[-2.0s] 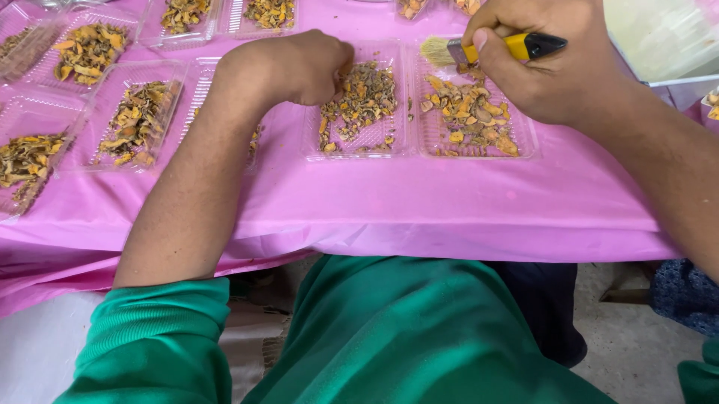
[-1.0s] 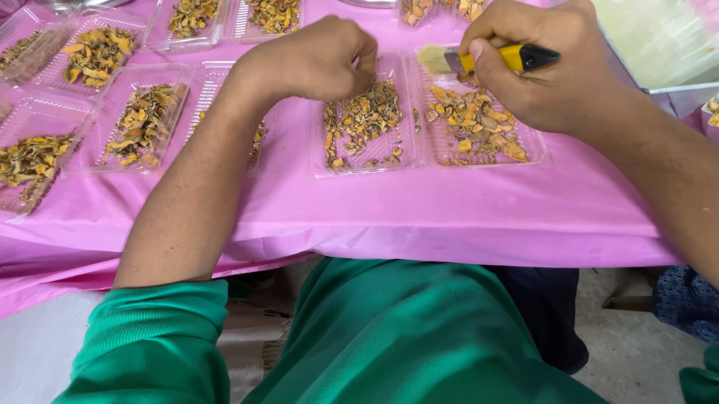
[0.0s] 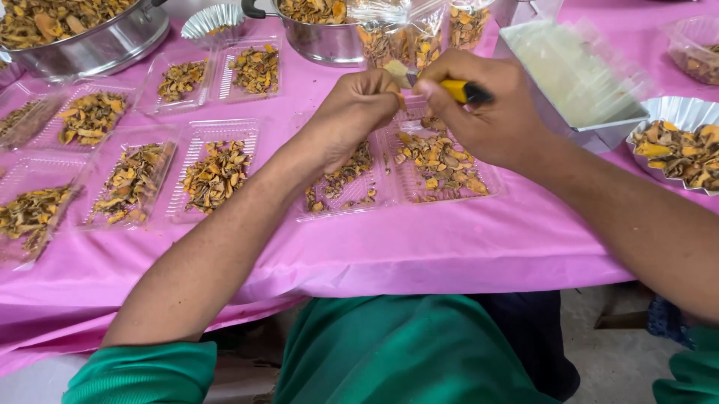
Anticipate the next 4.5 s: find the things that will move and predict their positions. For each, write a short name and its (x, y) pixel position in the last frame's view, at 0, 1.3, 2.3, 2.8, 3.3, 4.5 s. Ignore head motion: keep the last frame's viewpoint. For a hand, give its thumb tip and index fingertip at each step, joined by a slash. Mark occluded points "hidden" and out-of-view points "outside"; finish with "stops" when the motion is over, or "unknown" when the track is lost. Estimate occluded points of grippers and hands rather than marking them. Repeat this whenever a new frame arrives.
yellow and black paintbrush: (447, 88) (427, 87) (466, 58) (474, 84) (466, 82) (460, 73)
small dried turmeric slice: (401, 97) (394, 99) (376, 75) (381, 80) hidden hidden
left hand: (398, 107)/(385, 106) (387, 104)/(381, 105) (376, 80)/(361, 95) (378, 85)/(370, 96) (284, 185)/(290, 194) (414, 94)/(394, 98)
right hand: (419, 90)/(419, 92) (414, 96)/(400, 88) (458, 60)/(438, 75) (459, 76)/(443, 81) (462, 84)/(435, 85) (416, 77)/(415, 76)

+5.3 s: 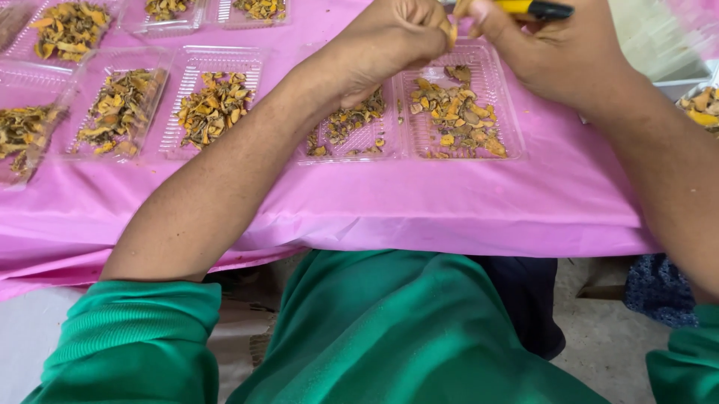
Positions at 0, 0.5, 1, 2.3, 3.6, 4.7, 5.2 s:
yellow and black paintbrush: (511, 6) outside hidden outside (509, 29) (500, 37) (499, 34)
small dried turmeric slice: (453, 34) outside (435, 11) (423, 6) (433, 76) stops
left hand: (438, 52)/(421, 51) (415, 11)/(382, 4) (434, 21)/(402, 26) (417, 15)/(403, 20) (346, 100)/(333, 97) (349, 108)/(361, 116) (359, 80)/(363, 87)
right hand: (465, 17)/(469, 17) outside unknown

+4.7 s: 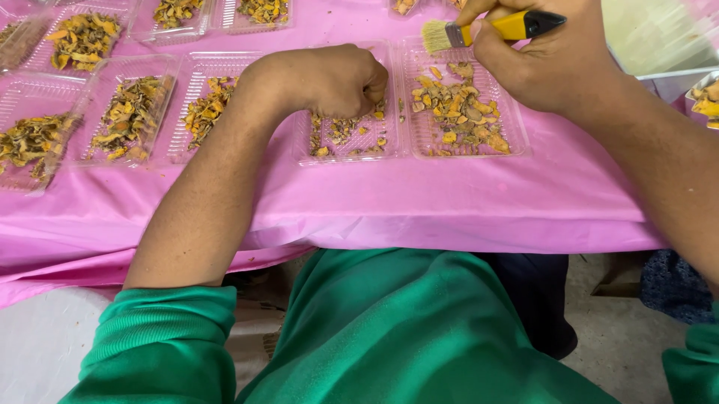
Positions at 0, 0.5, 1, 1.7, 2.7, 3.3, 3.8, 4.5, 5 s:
yellow and black paintbrush: (499, 29) (498, 26) (497, 22) (489, 33) (489, 24) outside (513, 7) (493, 28) (489, 35)
small dried turmeric slice: hidden hidden (389, 6) (392, 2) (433, 35) hidden hidden hidden hidden
left hand: (350, 106)/(362, 114) (359, 78)/(363, 84) (390, 25)/(380, 24) (388, 11)/outside (430, 37)/(439, 41) (406, 25)/(384, 6) (361, 64)/(347, 73) (317, 82)/(339, 91) (324, 88)/(334, 97)

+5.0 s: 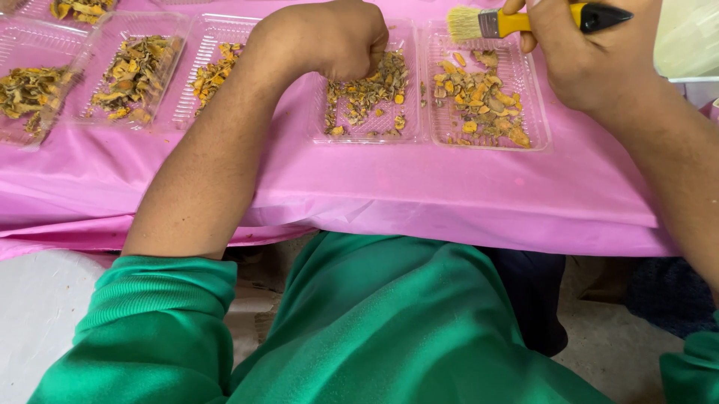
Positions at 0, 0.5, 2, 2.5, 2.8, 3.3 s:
yellow and black paintbrush: (528, 21) (528, 11) outside outside outside (538, 11)
small dried turmeric slice: hidden (405, 62) hidden hidden hidden (473, 11)
left hand: (345, 64)/(354, 75) (404, 55)/(396, 61) outside outside outside (458, 16)/(462, 22)
right hand: outside/(510, 23) outside/(494, 38) outside/(523, 25) outside/(550, 16) outside/(567, 7) (461, 33)/outside

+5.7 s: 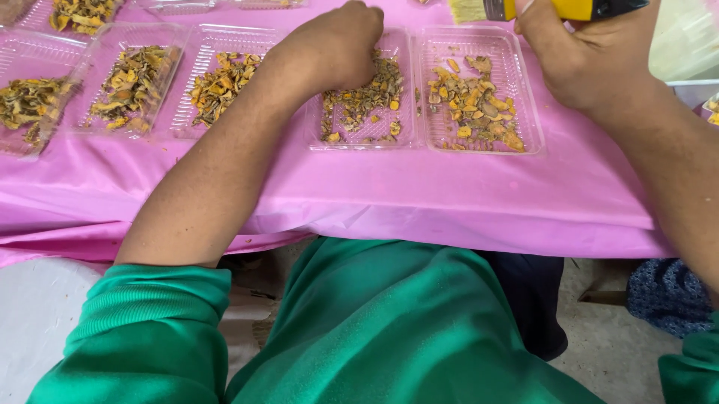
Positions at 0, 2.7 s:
yellow and black paintbrush: (545, 7) (518, 30)
left hand: (358, 61)/(364, 48) (353, 60)/(363, 67)
right hand: outside/(549, 38) (494, 17)/(478, 24)

